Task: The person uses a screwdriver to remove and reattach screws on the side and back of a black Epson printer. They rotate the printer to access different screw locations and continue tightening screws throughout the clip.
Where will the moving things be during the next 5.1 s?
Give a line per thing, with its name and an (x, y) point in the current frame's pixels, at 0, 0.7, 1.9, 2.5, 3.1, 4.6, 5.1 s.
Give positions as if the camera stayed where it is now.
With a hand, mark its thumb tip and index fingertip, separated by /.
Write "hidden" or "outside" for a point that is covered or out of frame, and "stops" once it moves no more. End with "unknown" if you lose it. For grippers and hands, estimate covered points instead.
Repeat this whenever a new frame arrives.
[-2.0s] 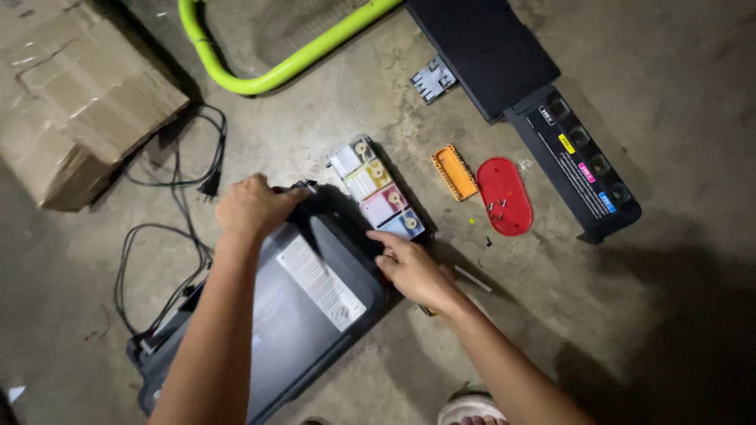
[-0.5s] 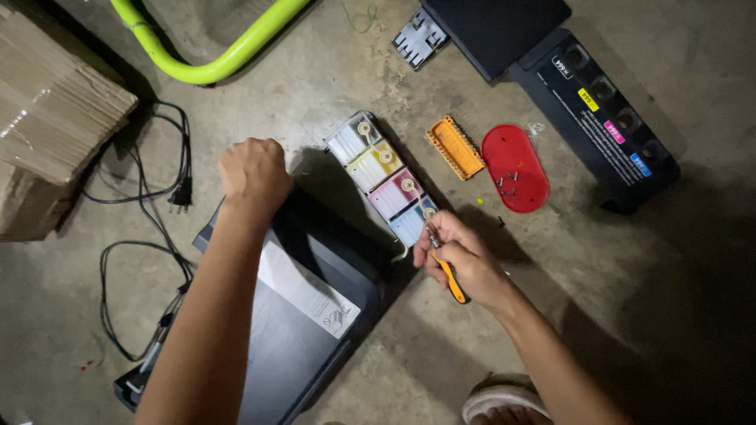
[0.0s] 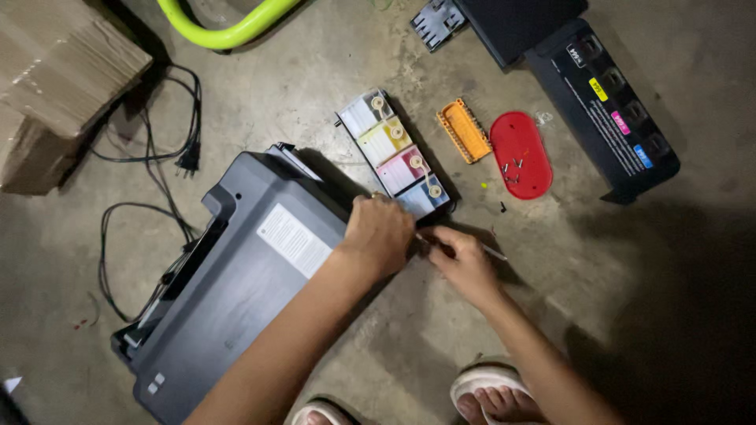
black Epson printer: (242, 281) (259, 307) (242, 306) (258, 255) (259, 250) (270, 246) (239, 284)
orange-handled screwdriver: (435, 246) (418, 279) (405, 282) (422, 239) (420, 226) (306, 363) (298, 378)
left hand: (403, 241)/(395, 230) (402, 259)/(394, 247) outside/(267, 387) (241, 386)/(265, 349) (243, 385)/(264, 346) (256, 364)/(263, 350) (250, 391)/(256, 385)
right hand: (428, 251)/(420, 237) (412, 252)/(403, 254) (397, 233)/(384, 238) (418, 202)/(406, 208) (417, 188)/(410, 201) (294, 339)/(291, 337) (286, 344)/(273, 351)

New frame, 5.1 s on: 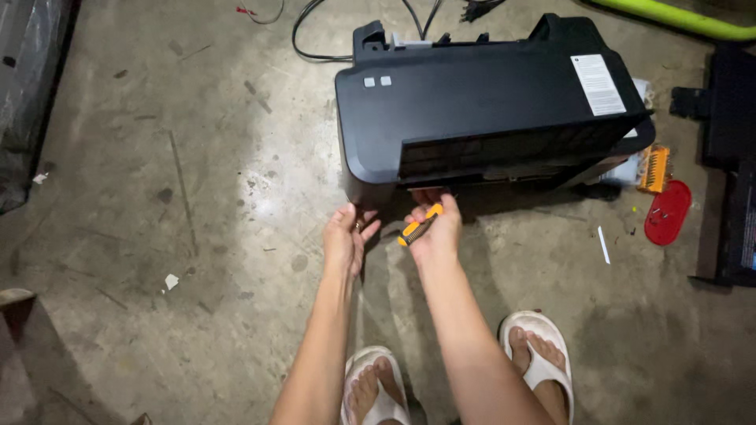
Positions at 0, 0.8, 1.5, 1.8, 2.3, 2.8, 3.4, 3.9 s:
orange-handled screwdriver: (421, 224) (394, 253) (395, 251) (401, 250) (407, 255) (408, 258) (404, 259) (389, 258)
left hand: (349, 206)/(357, 207) (357, 220)/(369, 222) (357, 219)/(365, 223) (356, 218)/(365, 222) (355, 216)/(364, 220) (361, 219)/(363, 220) (373, 216)/(360, 212) (364, 224)/(358, 216)
right hand: (444, 191)/(431, 187) (392, 245)/(388, 235) (395, 240)/(394, 230) (401, 236)/(403, 216) (404, 233)/(398, 214) (403, 233)/(396, 212) (399, 227)/(390, 217) (385, 214)/(372, 229)

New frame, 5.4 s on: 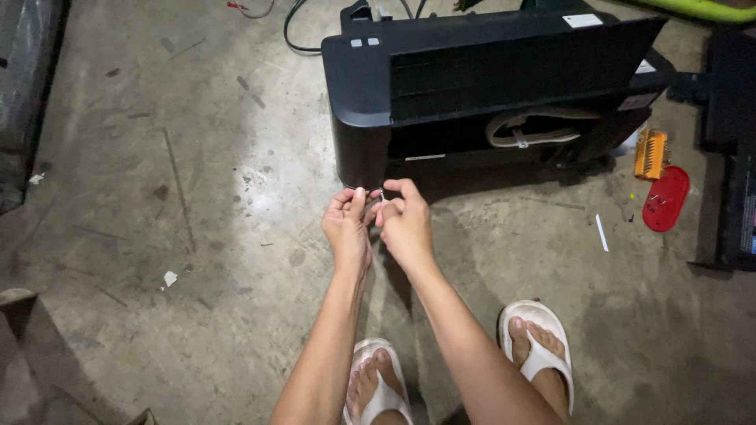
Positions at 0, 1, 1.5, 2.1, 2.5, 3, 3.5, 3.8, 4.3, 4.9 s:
orange-handled screwdriver: (385, 209) (382, 205) (373, 203) (371, 202) (371, 204) (372, 207) (370, 223) (379, 247) (353, 231) (356, 232)
left hand: (358, 191)/(356, 192) (358, 190)/(354, 190) (361, 189)/(359, 189) (361, 189)/(357, 187) (359, 189)/(357, 192) (359, 193)/(356, 196) (356, 195)/(352, 199) (361, 203)/(357, 205) (357, 227)/(351, 220) (358, 230)/(359, 224)
right hand: (388, 204)/(386, 186) (386, 198)/(388, 176) (374, 197)/(389, 171) (374, 202)/(391, 175) (375, 202)/(392, 174) (378, 208)/(390, 180) (373, 211)/(386, 187) (389, 189)/(369, 197) (392, 182)/(367, 186) (388, 181)/(363, 186)

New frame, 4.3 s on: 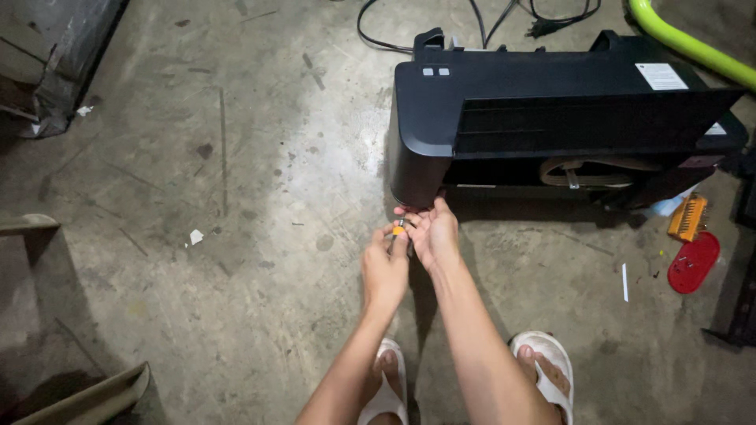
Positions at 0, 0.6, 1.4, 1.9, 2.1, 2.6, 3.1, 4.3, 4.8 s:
orange-handled screwdriver: (397, 235) (401, 236) (398, 230) (399, 227) (403, 225) (399, 234) (401, 239) (408, 234) (410, 245)
left hand: (404, 232)/(397, 224) (404, 235)/(404, 230) (404, 226)/(399, 217) (404, 224)/(400, 216) (406, 218)/(407, 215) (400, 210)/(411, 213) (406, 202)/(417, 205) stops
right hand: (439, 197)/(414, 195) (437, 195)/(410, 194) (428, 193)/(413, 191) (444, 180)/(424, 169) (448, 180)/(424, 168) (449, 183)/(429, 174) (447, 182)/(427, 179) stops

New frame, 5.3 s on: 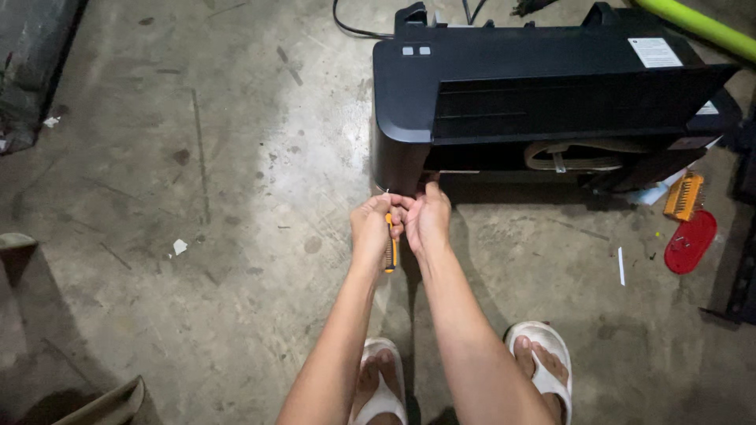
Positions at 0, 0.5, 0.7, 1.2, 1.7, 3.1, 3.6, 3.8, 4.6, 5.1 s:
black Epson printer: (549, 104) (557, 107) (554, 106) (550, 105) (549, 108) (546, 109) (520, 125) (523, 129) (480, 148) (445, 178)
orange-handled screwdriver: (390, 238) (375, 231) (380, 240) (387, 237) (385, 216) (369, 244) (355, 220) (363, 219) hidden hidden
four-colour ink tank unit: (656, 189) (656, 189) (656, 189) (656, 189) (656, 189) (656, 189) (656, 189) (656, 189) (699, 153) (679, 140)
left hand: (385, 195)/(401, 200) (370, 184)/(382, 190) (377, 206)/(391, 207) (389, 202)/(404, 205) (386, 198)/(394, 199) (361, 203)/(371, 198) (363, 143)/(369, 178) (366, 144)/(377, 188) (358, 116)/(377, 161) (351, 185)/(366, 211)
right hand: (432, 176)/(407, 175) (435, 180)/(414, 174) (437, 178)/(412, 174) (437, 176)/(409, 180) (433, 180)/(413, 174) (444, 194)/(421, 186) (445, 206)/(431, 199) (449, 227)/(449, 243) (638, 170)/(648, 172) (630, 175)/(685, 155)

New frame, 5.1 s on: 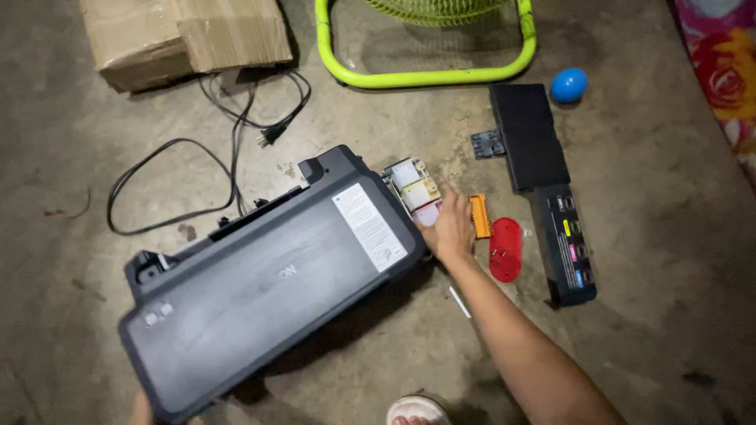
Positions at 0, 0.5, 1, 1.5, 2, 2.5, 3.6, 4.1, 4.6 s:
black Epson printer: (274, 283) (291, 298) (256, 307) (264, 296) (254, 298) (259, 302) (215, 333) (203, 321) (171, 424)
orange-handled screwdriver: hidden outside (192, 421) (164, 414) (101, 348) (143, 361) (154, 396) (120, 417) outside
four-colour ink tank unit: (417, 195) (352, 187) (352, 187) (352, 187) (352, 187) hidden hidden hidden hidden
left hand: (157, 360)/(191, 372) (197, 395)/(214, 412) (197, 405)/(221, 400) (170, 386)/(202, 388) (119, 310)/(153, 306) (124, 295)/(170, 301) (115, 366)/(145, 342) (71, 411)/(91, 384) outside
right hand: (418, 221)/(451, 184) (154, 281)/(156, 274) (126, 294)/(159, 287) (149, 287)/(184, 281) (147, 287)/(184, 278) (122, 296)/(172, 289) (125, 252)/(171, 248) (100, 227)/(135, 239) (128, 253)/(174, 251)

